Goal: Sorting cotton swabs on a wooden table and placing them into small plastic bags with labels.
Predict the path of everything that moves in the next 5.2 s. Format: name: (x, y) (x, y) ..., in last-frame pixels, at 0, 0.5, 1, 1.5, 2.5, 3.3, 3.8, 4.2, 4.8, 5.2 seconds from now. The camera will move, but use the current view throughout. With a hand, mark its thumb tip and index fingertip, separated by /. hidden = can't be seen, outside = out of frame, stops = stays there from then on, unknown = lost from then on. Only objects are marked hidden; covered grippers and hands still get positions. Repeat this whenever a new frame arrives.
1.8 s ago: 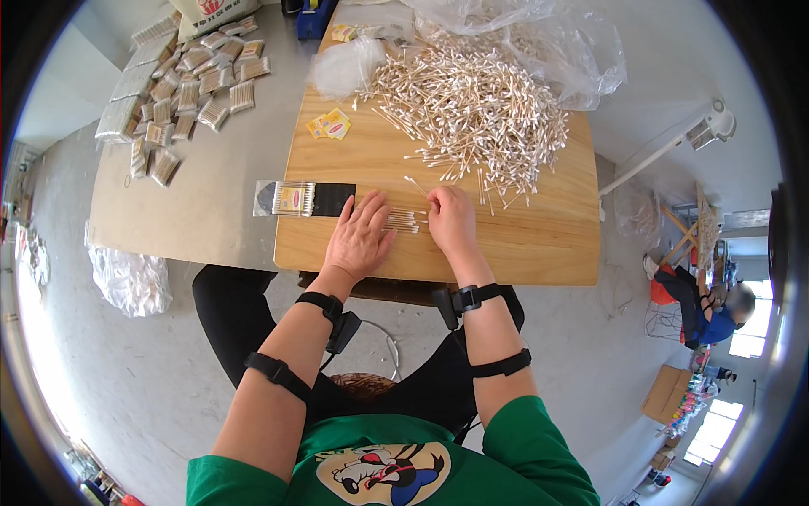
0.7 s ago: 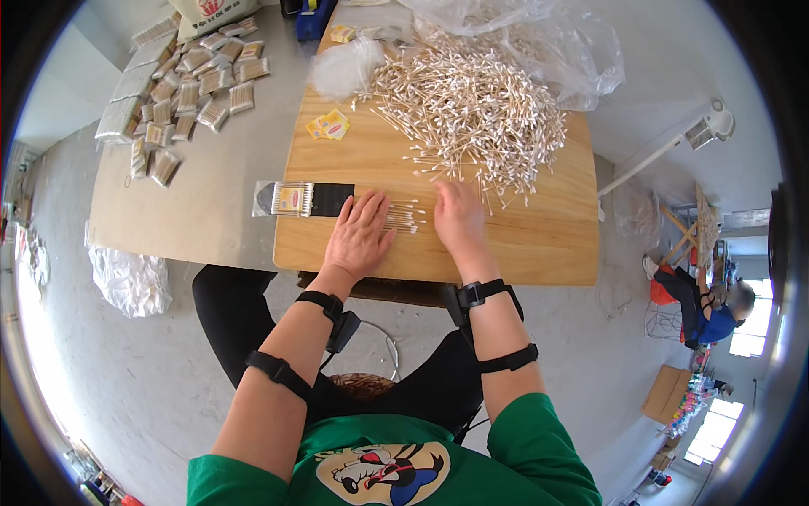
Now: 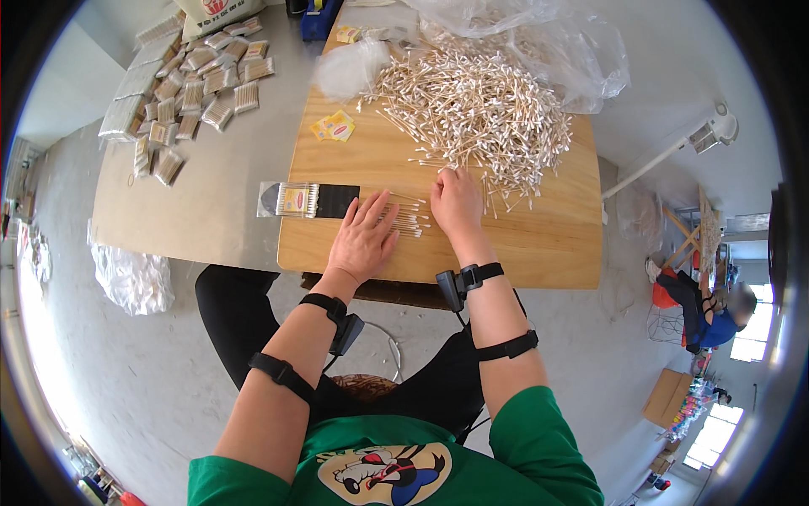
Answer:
left hand: (395, 234)/(394, 206) (389, 228)/(385, 198) (380, 220)/(378, 193) (357, 182)/(360, 164) (393, 219)/(392, 189) unknown
right hand: (436, 184)/(440, 181) (444, 198)/(445, 188) (422, 191)/(417, 187) (434, 191)/(421, 179) (430, 224)/(423, 216) (427, 235)/(418, 228) (427, 233)/(419, 222) (425, 231)/(418, 216) (424, 227)/(419, 210) (408, 226)/(413, 203)

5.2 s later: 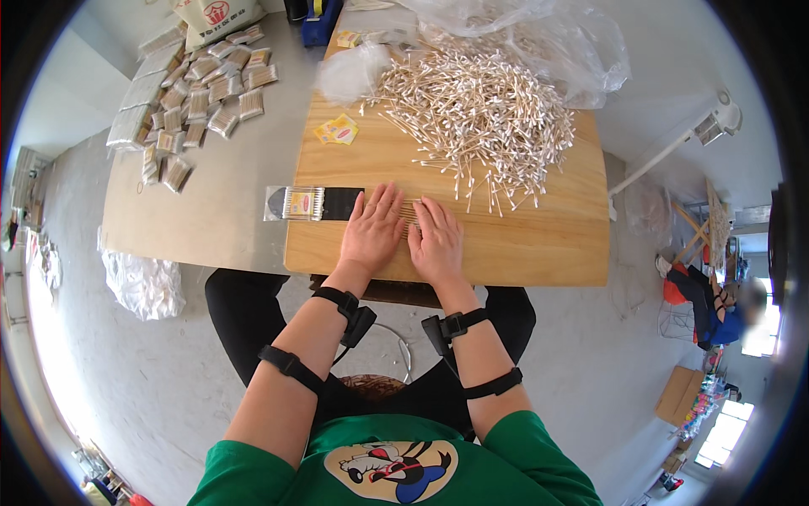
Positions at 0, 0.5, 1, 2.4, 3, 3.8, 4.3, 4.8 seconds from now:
bunch of wooden cotton swabs: (406, 214) (405, 214) (406, 215) (340, 207) (333, 207) (332, 203) (312, 203) hidden
left hand: (402, 221)/(398, 193) (402, 221)/(400, 195) (403, 221)/(402, 192) (311, 203)/(305, 176) (310, 202)/(304, 176) (254, 185)/(278, 165) stops
right hand: (414, 227)/(419, 205) (410, 227)/(415, 202) (407, 228)/(413, 198) (342, 223)/(352, 188) (339, 217)/(342, 186) (348, 189)/(350, 168) (329, 188)/(332, 168) (325, 194)/(336, 172)

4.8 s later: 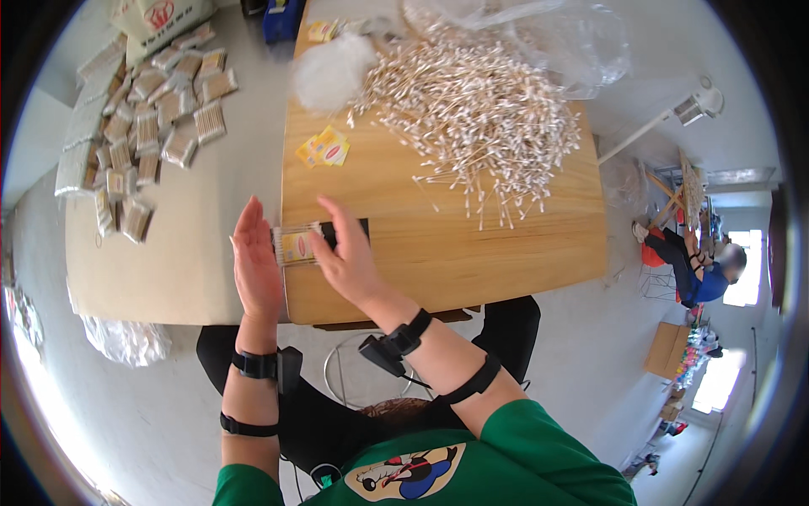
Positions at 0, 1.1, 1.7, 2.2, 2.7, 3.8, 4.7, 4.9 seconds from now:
bunch of wooden cotton swabs: hidden (445, 194) (408, 226) (403, 231) (400, 242) (405, 249) (408, 262) (407, 262)
left hand: (226, 235)/(252, 201) (420, 197)/(422, 189) (392, 246)/(391, 236) (388, 244)/(384, 240) (379, 246)/(373, 242) (379, 254)/(379, 244) (383, 254)/(378, 251) (391, 252)/(385, 250)
right hand: (314, 231)/(322, 201) (478, 213)/(477, 197) (441, 236)/(431, 219) (430, 236)/(430, 225) (431, 254)/(435, 254) (435, 257)/(428, 247) (425, 267)/(427, 265) (423, 265)/(425, 250)

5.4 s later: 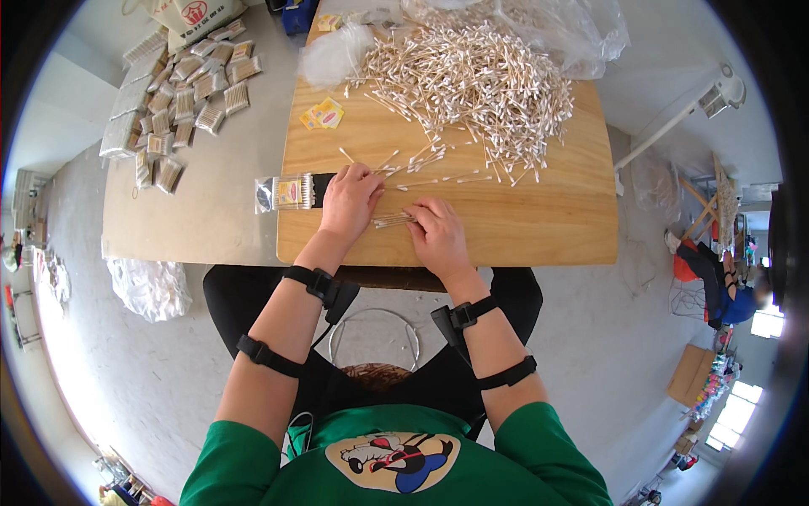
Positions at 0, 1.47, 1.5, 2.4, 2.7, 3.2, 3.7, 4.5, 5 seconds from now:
left hand: (378, 190)/(378, 183) (370, 183)/(368, 176) (368, 181)/(366, 174) (370, 170)/(366, 156) (372, 176)/(375, 167) (375, 182)/(381, 175) (381, 197)/(394, 195) (389, 199)/(391, 191) (372, 187)/(380, 178)
right hand: (413, 225)/(410, 212) (436, 175)/(437, 171) (427, 176)/(429, 171) (408, 187)/(410, 187) (409, 195)/(408, 195) (409, 186)/(409, 186) (432, 155)/(429, 151) (441, 190)/(439, 184) (427, 179)/(428, 170)

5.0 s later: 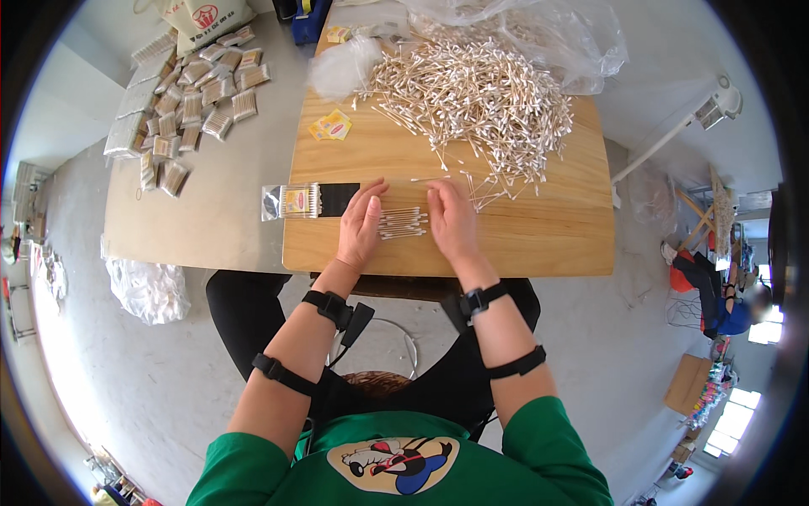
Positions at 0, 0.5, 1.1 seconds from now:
left hand: (380, 197)/(387, 188) (366, 194)/(379, 177) (400, 226)/(395, 195)
right hand: (433, 191)/(433, 182) (423, 200)/(414, 185) (429, 221)/(424, 227)

